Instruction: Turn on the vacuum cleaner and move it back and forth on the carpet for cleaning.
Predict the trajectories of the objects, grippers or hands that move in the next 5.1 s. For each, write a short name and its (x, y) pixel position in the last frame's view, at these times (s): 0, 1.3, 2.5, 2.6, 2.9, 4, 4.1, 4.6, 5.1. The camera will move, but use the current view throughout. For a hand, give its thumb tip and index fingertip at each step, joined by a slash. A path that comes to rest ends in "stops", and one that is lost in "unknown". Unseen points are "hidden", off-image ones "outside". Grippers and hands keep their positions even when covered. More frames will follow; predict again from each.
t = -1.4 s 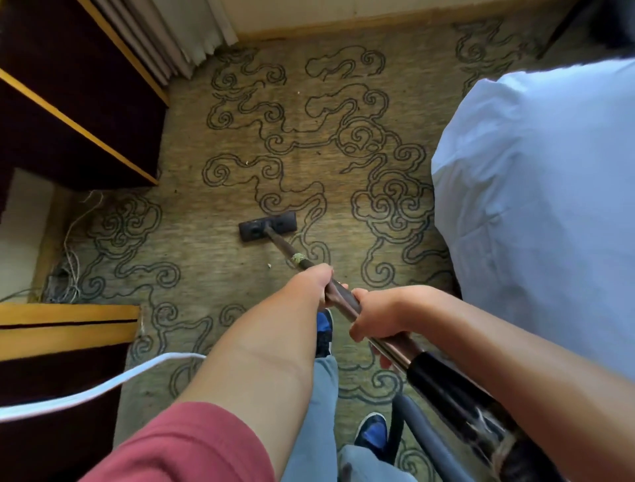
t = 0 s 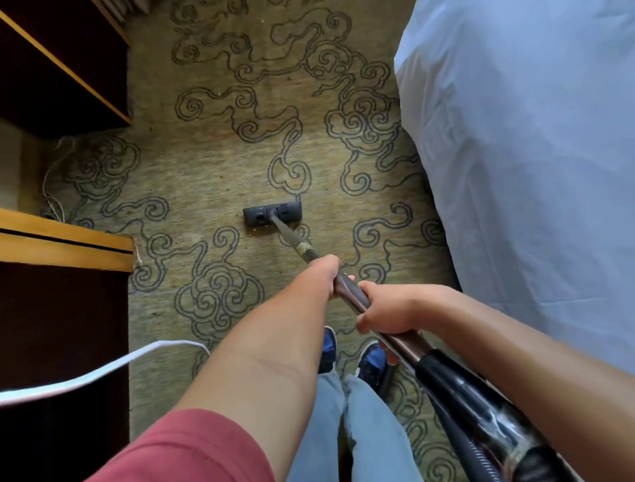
metal vacuum wand with black floor head and hose: (345, 286) (300, 262) (325, 307) (343, 338) (391, 410) (320, 309) (309, 298) (263, 234) (247, 219)
left hand: (340, 268)/(339, 271) (298, 242)/(296, 242) (322, 275)/(320, 280) (339, 305)/(337, 308) (379, 372)/(379, 375) (316, 285)/(316, 286) (306, 273)/(305, 275) (263, 216)/(263, 220) (248, 201)/(247, 204)
right hand: (362, 325)/(362, 301) (303, 289)/(308, 272) (347, 352)/(335, 293) (371, 392)/(355, 329) (426, 475)/(402, 410) (332, 340)/(328, 314) (319, 325)/(317, 300) (265, 253)/(266, 233) (241, 232)/(246, 206)

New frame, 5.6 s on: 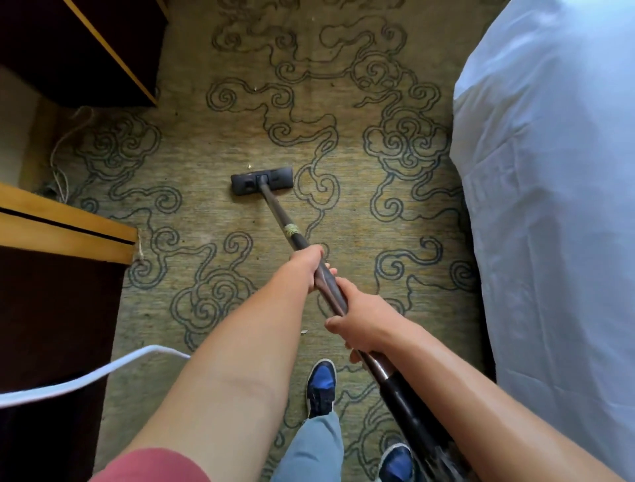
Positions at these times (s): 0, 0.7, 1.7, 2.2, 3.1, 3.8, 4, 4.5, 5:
metal vacuum wand with black floor head and hose: (328, 286) (390, 374) (290, 202) (301, 212) (415, 414) (333, 250) (320, 206) (307, 92) (303, 22)
left hand: (326, 257)/(325, 261) (381, 332)/(377, 333) (291, 183)/(290, 188) (299, 188)/(297, 193) (405, 368)/(400, 371) (330, 227)/(328, 231) (317, 186)/(313, 191) (303, 87)/(302, 91) (299, 25)/(300, 31)
right hand: (327, 319)/(332, 275) (422, 437)/(402, 367) (300, 221)/(296, 183) (316, 237)/(307, 195) outside/(435, 410) (340, 278)/(333, 238) (324, 217)/(316, 188) (312, 80)/(307, 69) (310, 2)/outside

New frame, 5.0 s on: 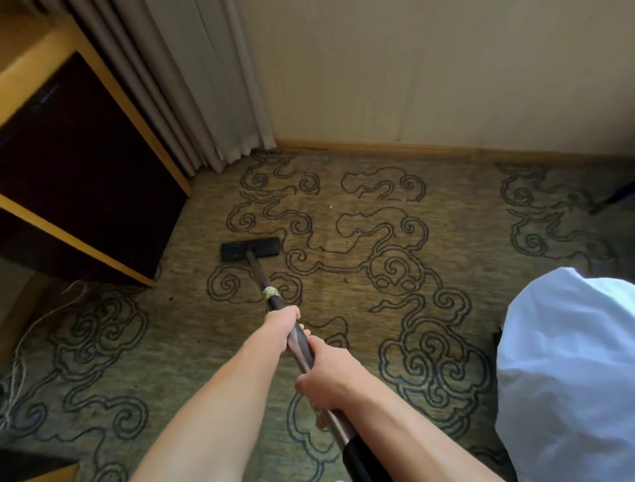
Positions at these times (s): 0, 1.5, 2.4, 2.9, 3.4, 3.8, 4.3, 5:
metal vacuum wand with black floor head and hose: (300, 346) (369, 266) outside outside outside (371, 480) outside outside
left hand: (300, 319)/(300, 322) (372, 253)/(369, 258) (436, 454)/(430, 459) outside outside (371, 429)/(366, 421) (375, 446)/(370, 441) outside
right hand: (305, 385)/(302, 334) (379, 286)/(386, 253) outside outside outside outside/(393, 470) outside outside

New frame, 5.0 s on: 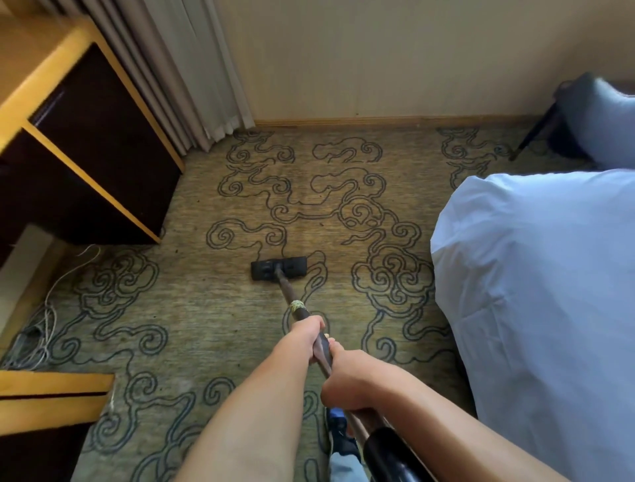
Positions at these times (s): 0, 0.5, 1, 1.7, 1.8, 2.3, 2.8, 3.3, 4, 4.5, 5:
metal vacuum wand with black floor head and hose: (322, 352) outside outside outside outside outside hidden hidden hidden hidden hidden
left hand: (327, 329)/(324, 333) (301, 444)/(301, 446) outside outside outside outside outside outside unknown
right hand: (335, 391)/(334, 332) outside/(313, 466) outside outside outside unknown

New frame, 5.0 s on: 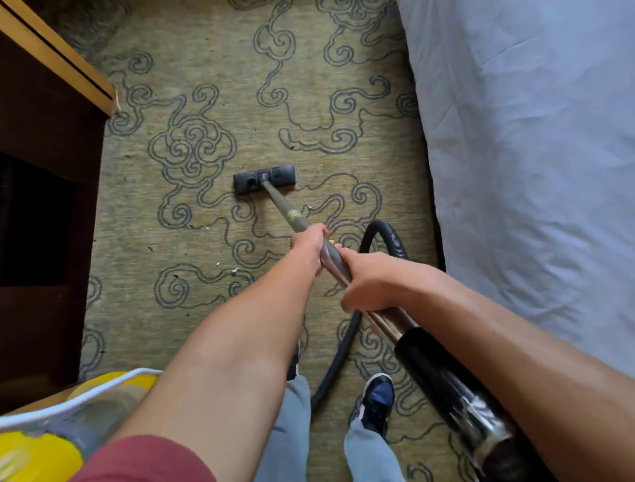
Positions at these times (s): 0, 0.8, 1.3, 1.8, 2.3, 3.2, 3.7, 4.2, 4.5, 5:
metal vacuum wand with black floor head and hose: (333, 262) (285, 220) (409, 343) (431, 350) (374, 286) (229, 231) (265, 329) (327, 398) (360, 430) (346, 395)
left hand: (329, 236)/(326, 238) (288, 200)/(287, 205) (396, 300)/(395, 308) (422, 313)/(415, 315) (369, 260)/(364, 260) (236, 210)/(234, 216) (261, 298)/(259, 303) (315, 357)/(311, 358) (343, 382)/(333, 380) (333, 355)/(329, 354)
right hand: (349, 303)/(338, 244) (292, 243)/(286, 196) (460, 418)/(427, 322) (481, 416)/(452, 331) (401, 331)/(387, 264) (223, 257)/(228, 210) (274, 388)/(270, 336) (364, 480)/(328, 378) outside/(365, 412) (389, 472)/(344, 378)

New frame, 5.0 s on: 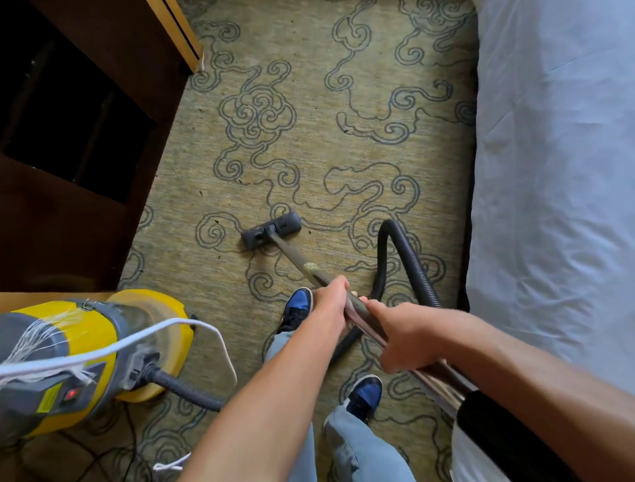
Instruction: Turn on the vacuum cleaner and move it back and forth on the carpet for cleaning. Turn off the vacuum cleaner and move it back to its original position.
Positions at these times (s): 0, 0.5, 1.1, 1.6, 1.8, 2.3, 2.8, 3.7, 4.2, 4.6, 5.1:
metal vacuum wand with black floor head and hose: (359, 313) (304, 257) (246, 176) (234, 199) (249, 222) (301, 295) (306, 325) (123, 326) (111, 298) (146, 301) (148, 305)
left hand: (353, 286)/(348, 289) (304, 239)/(300, 242) (250, 166)/(248, 171) (240, 187)/(240, 192) (253, 208)/(254, 213) (299, 274)/(299, 278) (302, 287)/(302, 297) (143, 313)/(149, 335) (52, 393)/(19, 372) (70, 397)/(28, 373) (61, 400)/(26, 379)
right hand: (388, 359)/(363, 291) (308, 291)/(306, 262) (243, 192)/(247, 177) (229, 216)/(237, 181) (245, 242)/(252, 203) (314, 335)/(302, 273) (338, 395)/(339, 352) (146, 359)/(156, 351) (119, 332)/(141, 311) (158, 326)/(170, 316) (159, 331)/(171, 318)

